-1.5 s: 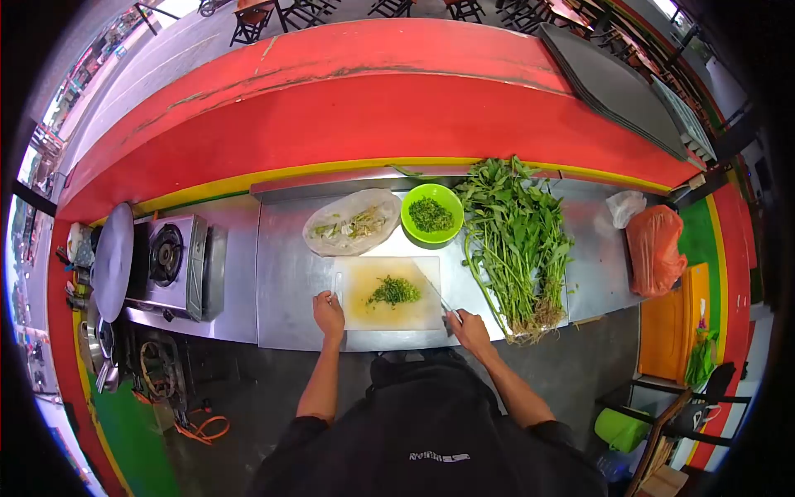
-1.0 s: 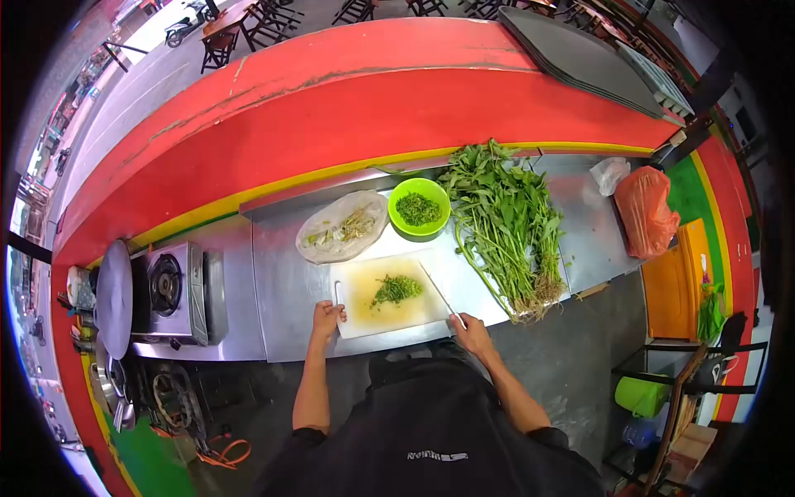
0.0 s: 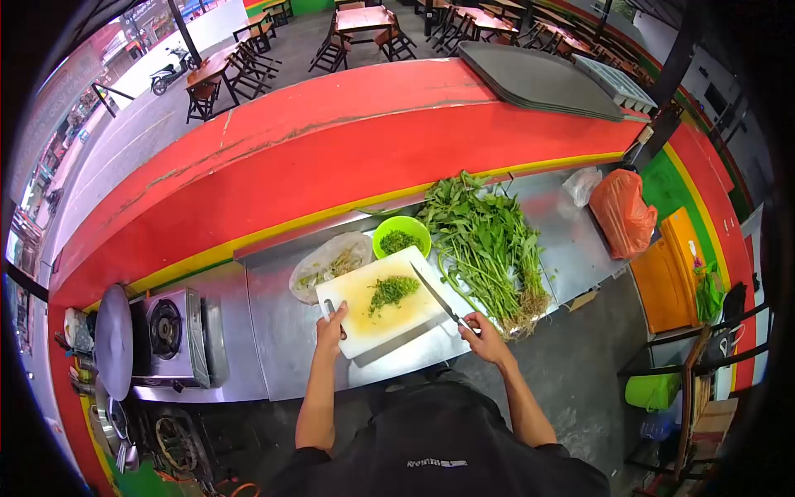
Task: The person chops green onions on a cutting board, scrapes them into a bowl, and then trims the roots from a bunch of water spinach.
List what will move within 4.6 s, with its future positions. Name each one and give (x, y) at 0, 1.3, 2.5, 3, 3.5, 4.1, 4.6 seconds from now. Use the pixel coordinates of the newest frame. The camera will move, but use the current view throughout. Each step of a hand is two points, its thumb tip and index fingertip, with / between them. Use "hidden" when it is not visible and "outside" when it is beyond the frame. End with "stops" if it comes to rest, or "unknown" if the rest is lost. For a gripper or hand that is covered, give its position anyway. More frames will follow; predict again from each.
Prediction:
white stained cutting board: (383, 302) (377, 280) (378, 281) (377, 279) stops
kitchen knife: (441, 301) (420, 273) (405, 283) (416, 261) (405, 273) (414, 250) (414, 250)
pile of chopped green onions: (393, 291) (385, 263) (394, 244) (392, 245) hidden hidden hidden
left hand: (346, 301)/(348, 309) (343, 278)/(344, 283) (346, 280)/(348, 283) (346, 276)/(348, 279) (348, 275)/(352, 278) stops
right hand: (460, 326)/(464, 320) (446, 282)/(446, 276) (440, 283)/(435, 281) (439, 268)/(441, 271) (433, 272)/(434, 278) (431, 255)/(434, 261) (427, 256)/(429, 262)

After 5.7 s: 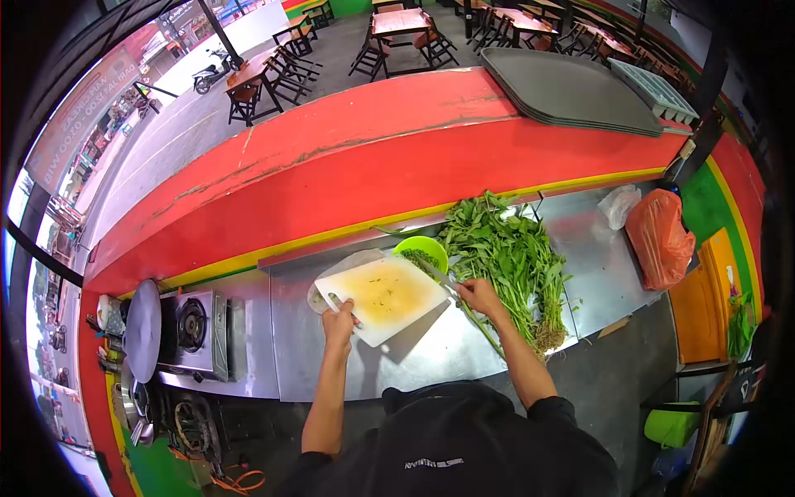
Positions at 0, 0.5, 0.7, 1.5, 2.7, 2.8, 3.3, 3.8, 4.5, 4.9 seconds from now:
white stained cutting board: (381, 298) (382, 300) (383, 300) (384, 301) (380, 294) (381, 292) (382, 294) (383, 297) (374, 299) (363, 310)
kitchen knife: (439, 277) (408, 291) (430, 279) (432, 271) (431, 284) (430, 282) (432, 283) (437, 282) (440, 283) (447, 291)
left hand: (350, 296)/(355, 298) (353, 296)/(358, 299) (352, 295)/(357, 297) (353, 294)/(356, 293) (351, 290)/(355, 294) (351, 288)/(355, 291) (353, 289)/(357, 292) (352, 292)/(358, 295) (339, 301)/(346, 307) (323, 312)/(328, 323)
right hand: (455, 284)/(458, 288) (435, 299)/(434, 303) (441, 285)/(443, 290) (441, 276)/(446, 281) (452, 294)/(454, 296) (451, 292)/(451, 294) (449, 293)/(451, 297) (451, 290)/(452, 296) (454, 296)/(456, 302) (459, 300)/(463, 306)

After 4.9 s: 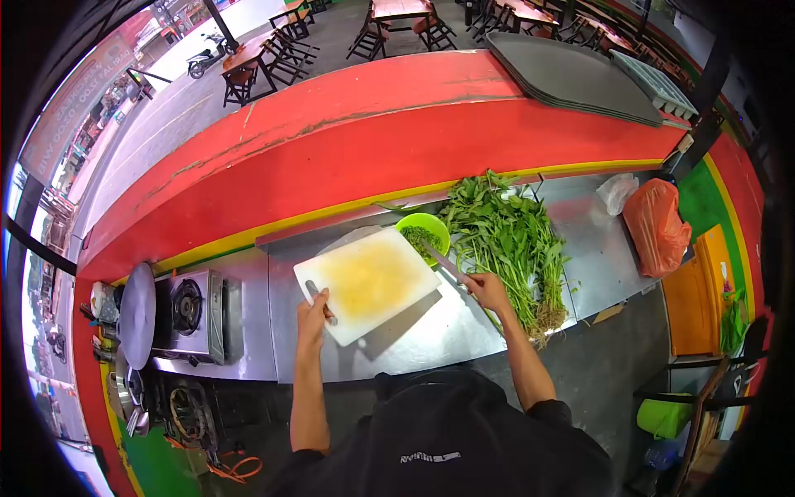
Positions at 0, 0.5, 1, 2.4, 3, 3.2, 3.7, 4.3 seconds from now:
white stained cutting board: (366, 285) (387, 335) (389, 323) stops
kitchen knife: (450, 267) (448, 292) (427, 327) (444, 276) (447, 267) (445, 268) (450, 270) (469, 276)
left hand: (325, 286)/(331, 298) (336, 326)/(343, 343) (342, 322)/(344, 327) (407, 263)/(423, 235) (419, 273)/(440, 245) (415, 274)/(437, 246) (416, 266)/(423, 232) (444, 263)/(439, 257)
right hand: (462, 276)/(465, 283) (459, 312)/(455, 323) (431, 347)/(438, 342) (457, 300)/(461, 293) (460, 274)/(455, 287) (459, 275)/(453, 285) (461, 278)/(456, 287) (473, 299)/(469, 306)

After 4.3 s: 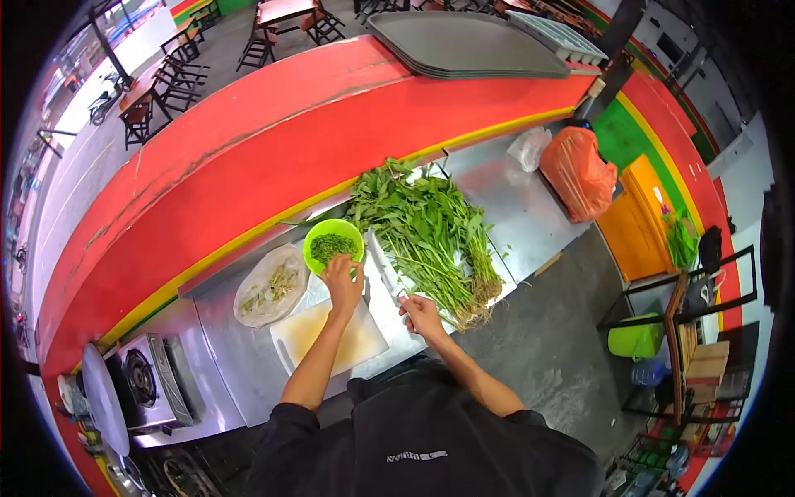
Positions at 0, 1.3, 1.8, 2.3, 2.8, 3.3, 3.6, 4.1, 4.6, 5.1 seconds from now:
kitchen knife: (390, 275) (508, 272) (381, 335) (347, 369) (343, 367) (343, 365) (345, 353) (361, 352) (368, 348) (359, 348)
single thin green stalk: hidden (422, 255) (268, 354) (283, 371) (283, 372) (281, 371) (279, 379) (272, 356) stops
left hand: (361, 267)/(356, 262) (447, 242)/(448, 238) (314, 330)/(311, 328) (321, 342)/(322, 338) (321, 342)/(323, 338) (322, 344)/(323, 341) (319, 347)/(315, 337) (328, 332)/(326, 325) (321, 348)/(319, 340) (314, 335)/(312, 332)
right hand: (401, 296)/(398, 304) (501, 296)/(495, 301) (386, 363)/(383, 359) (362, 394)/(365, 380) (361, 390)/(360, 376) (356, 384)/(354, 370) (356, 375)/(359, 359) (368, 377)/(373, 362) (376, 374)/(381, 358) (368, 374)/(372, 358)

